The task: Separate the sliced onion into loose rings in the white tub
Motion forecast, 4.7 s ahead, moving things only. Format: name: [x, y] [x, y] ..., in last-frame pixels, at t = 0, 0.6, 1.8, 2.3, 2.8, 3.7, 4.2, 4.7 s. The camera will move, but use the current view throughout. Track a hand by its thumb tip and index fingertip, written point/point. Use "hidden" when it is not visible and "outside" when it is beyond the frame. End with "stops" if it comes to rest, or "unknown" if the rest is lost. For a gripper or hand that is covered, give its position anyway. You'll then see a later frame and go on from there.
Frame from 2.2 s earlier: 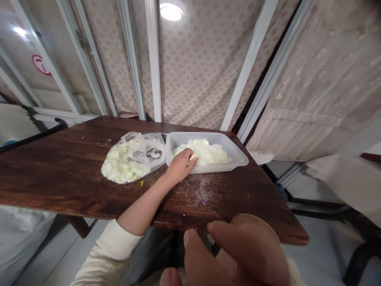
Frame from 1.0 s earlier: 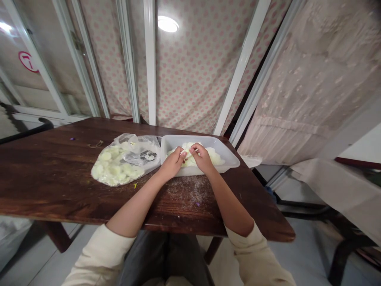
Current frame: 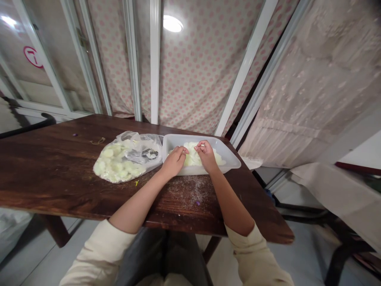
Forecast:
pale onion slice: [184, 152] [181, 153] [184, 155] hidden hidden [192, 155] [183, 150] [185, 151]
right hand: [195, 147]/[199, 147] [197, 145]/[200, 146] [159, 211]/[174, 216] unknown

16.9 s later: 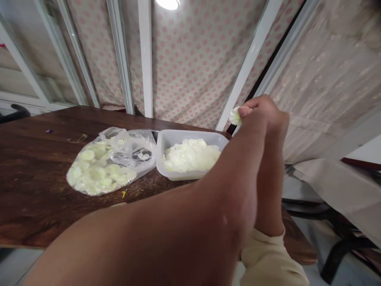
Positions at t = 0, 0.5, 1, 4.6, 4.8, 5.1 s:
pale onion slice: [235, 117] [230, 120] [226, 123] [198, 129] [203, 130] [202, 126]

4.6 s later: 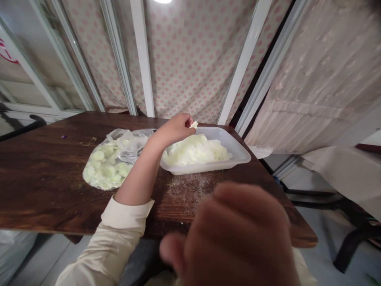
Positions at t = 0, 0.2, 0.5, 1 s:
left hand: [193, 131]/[192, 130] [199, 131]/[195, 131] [200, 126]/[198, 128] [202, 121]/[203, 128]

